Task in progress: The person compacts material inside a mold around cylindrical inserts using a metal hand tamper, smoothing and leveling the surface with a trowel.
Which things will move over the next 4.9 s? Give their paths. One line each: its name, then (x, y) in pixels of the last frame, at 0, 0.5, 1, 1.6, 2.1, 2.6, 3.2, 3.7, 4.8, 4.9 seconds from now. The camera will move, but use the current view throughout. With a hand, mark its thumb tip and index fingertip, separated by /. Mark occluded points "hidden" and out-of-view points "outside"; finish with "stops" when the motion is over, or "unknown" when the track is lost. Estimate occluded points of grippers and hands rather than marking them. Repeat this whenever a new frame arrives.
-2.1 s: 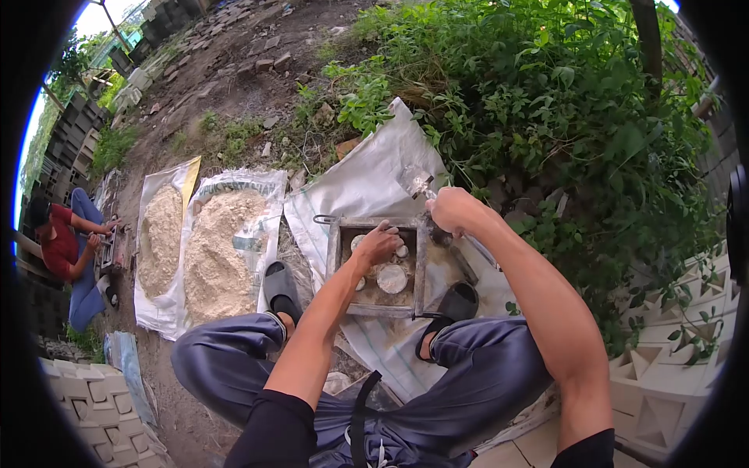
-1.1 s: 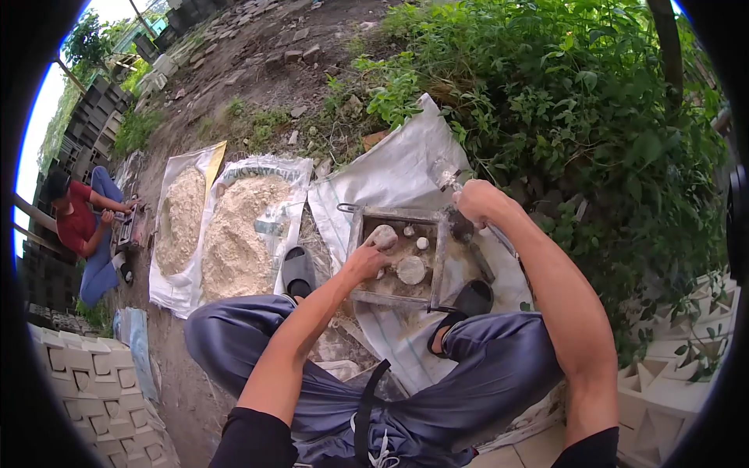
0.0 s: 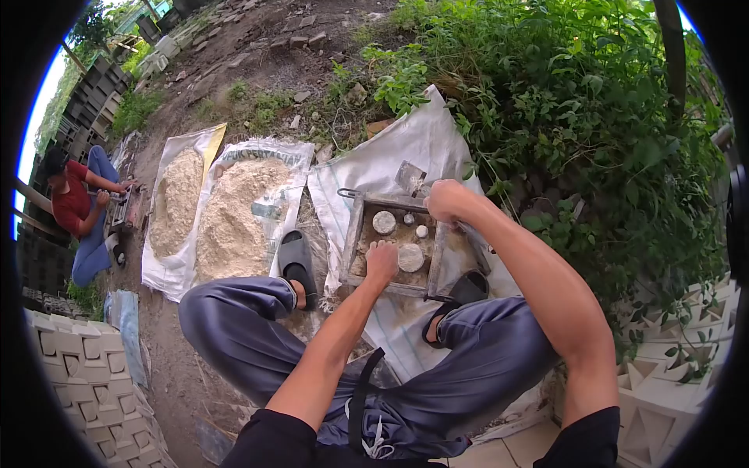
metal hand tamper with flat blade: (421, 188) (404, 235) (413, 233) (437, 216) (446, 213) (441, 208) (433, 213) (397, 271) (381, 257) (375, 258)
left hand: (390, 257)/(389, 254) (364, 270)/(362, 266) (360, 270)/(354, 259) (415, 276)/(407, 251) (395, 242)/(387, 220) (418, 239)/(404, 218) (401, 263)/(405, 244) (342, 242)/(338, 243) (346, 239)/(349, 249) (345, 241)/(348, 249)
right hand: (450, 224)/(444, 216) (442, 261)/(438, 252) (446, 243)/(442, 241) (468, 230)/(462, 228) (471, 230)/(470, 219) (467, 223)/(464, 215) (456, 225)/(457, 217) (427, 268)/(423, 263) (396, 235)/(390, 260) (390, 239)/(384, 265)

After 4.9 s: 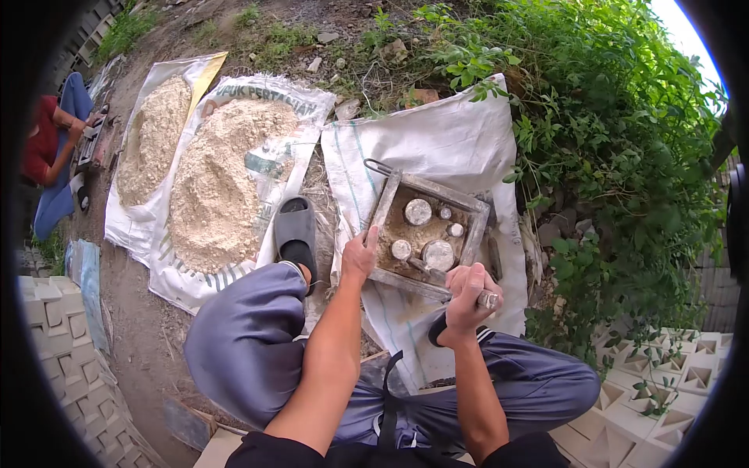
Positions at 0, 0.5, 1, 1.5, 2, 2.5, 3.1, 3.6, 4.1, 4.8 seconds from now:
metal hand tamper with flat blade: (452, 282) (433, 285) (413, 274) (413, 272) (414, 272) (403, 274) (396, 272) (396, 277) (406, 282) (454, 307)
right hand: (477, 264)/(459, 290) (443, 269)/(435, 291) (423, 251)/(417, 276) (422, 251)/(418, 280) (412, 256)/(406, 267) (397, 258)/(394, 269) (390, 271)/(395, 281) (393, 271)/(392, 277) (406, 279)/(408, 292) (449, 304)/(450, 317)

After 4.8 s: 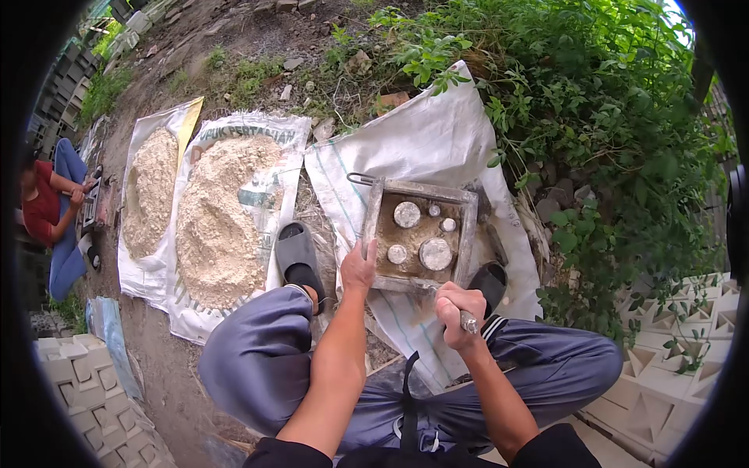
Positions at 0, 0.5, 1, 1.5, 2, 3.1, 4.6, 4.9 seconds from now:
metal hand tamper with flat blade: (445, 302) (471, 299) (468, 294) (449, 290) (429, 274) (387, 274) (377, 269) (388, 271)
left hand: (373, 242)/(363, 247) (374, 241)/(362, 240) (375, 239)/(364, 242) (375, 243)/(367, 250) (363, 238)/(362, 240) (357, 238)/(362, 242) stops
right hand: (439, 300)/(443, 312) (467, 290)/(469, 303) (469, 289)/(471, 300) (452, 291)/(456, 301) (433, 269)/(431, 279) (386, 264)/(388, 277) (378, 257)/(384, 274) (395, 258)/(401, 278)

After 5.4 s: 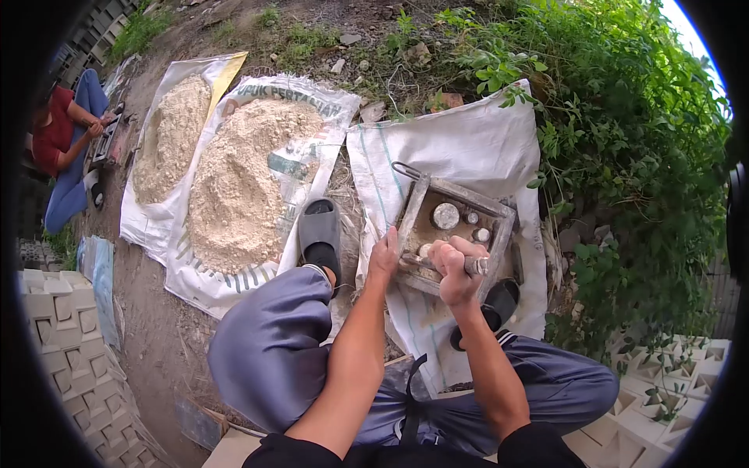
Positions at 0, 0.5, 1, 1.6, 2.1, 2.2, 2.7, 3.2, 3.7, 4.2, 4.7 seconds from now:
metal hand tamper with flat blade: (440, 263) (440, 261) (447, 261) (437, 260) (429, 257) (440, 259) (444, 256) (441, 260) (442, 270) (447, 295) (464, 301)
right hand: (448, 247)/(447, 269) (440, 243)/(442, 264) (451, 237)/(451, 262) (438, 244)/(446, 266) (433, 236)/(437, 258) (435, 231)/(439, 254) (450, 231)/(452, 256) (445, 238)/(447, 263) (442, 252)/(444, 273) (443, 297)/(447, 303) (466, 307)/(471, 315)

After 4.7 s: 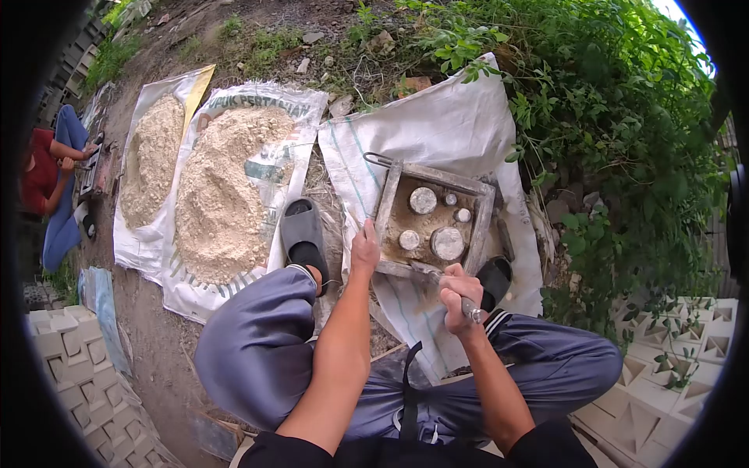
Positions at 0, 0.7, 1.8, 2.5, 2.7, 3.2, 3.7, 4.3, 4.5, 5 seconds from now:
metal hand tamper with flat blade: (444, 285) (480, 297) (469, 281) (435, 268) (428, 266) (398, 257) (391, 261) (397, 249) (392, 259) (396, 260)
right hand: (445, 291)/(453, 299) (473, 299)/(478, 305) (472, 282)/(476, 289) (435, 265)/(440, 273) (430, 258)/(433, 269) (397, 249)/(403, 261) (390, 253)/(400, 264) (393, 238)/(403, 250) (393, 250)/(401, 264) (394, 252)/(401, 262)

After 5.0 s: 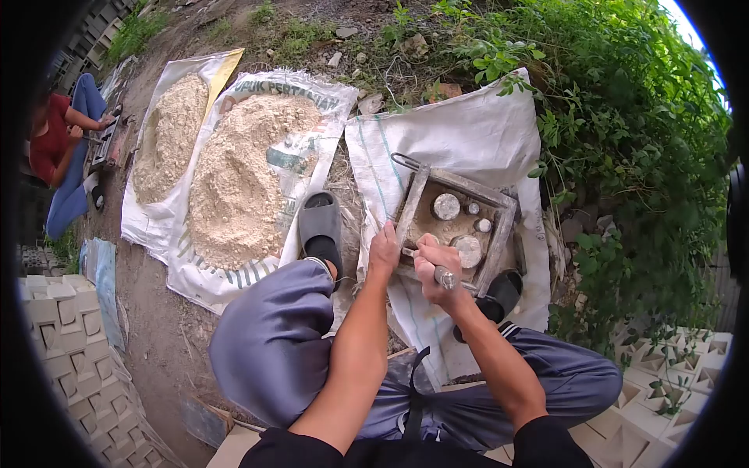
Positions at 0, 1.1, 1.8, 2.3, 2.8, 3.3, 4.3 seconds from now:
metal hand tamper with flat blade: (424, 262) (434, 251) (439, 250) (433, 252) (440, 251) (452, 278) (488, 293)
left hand: (387, 222)/(394, 229) (392, 222)/(393, 228) (390, 221)/(395, 230) (392, 219)/(395, 230) (387, 219)/(393, 231) (386, 221)/(391, 233) (403, 219)/(399, 226)
right hand: (423, 255)/(427, 265) (429, 236)/(435, 253) (437, 241)/(440, 255) (428, 236)/(430, 253) (444, 235)/(446, 255) (452, 278)/(454, 287) (487, 300)/(491, 306)

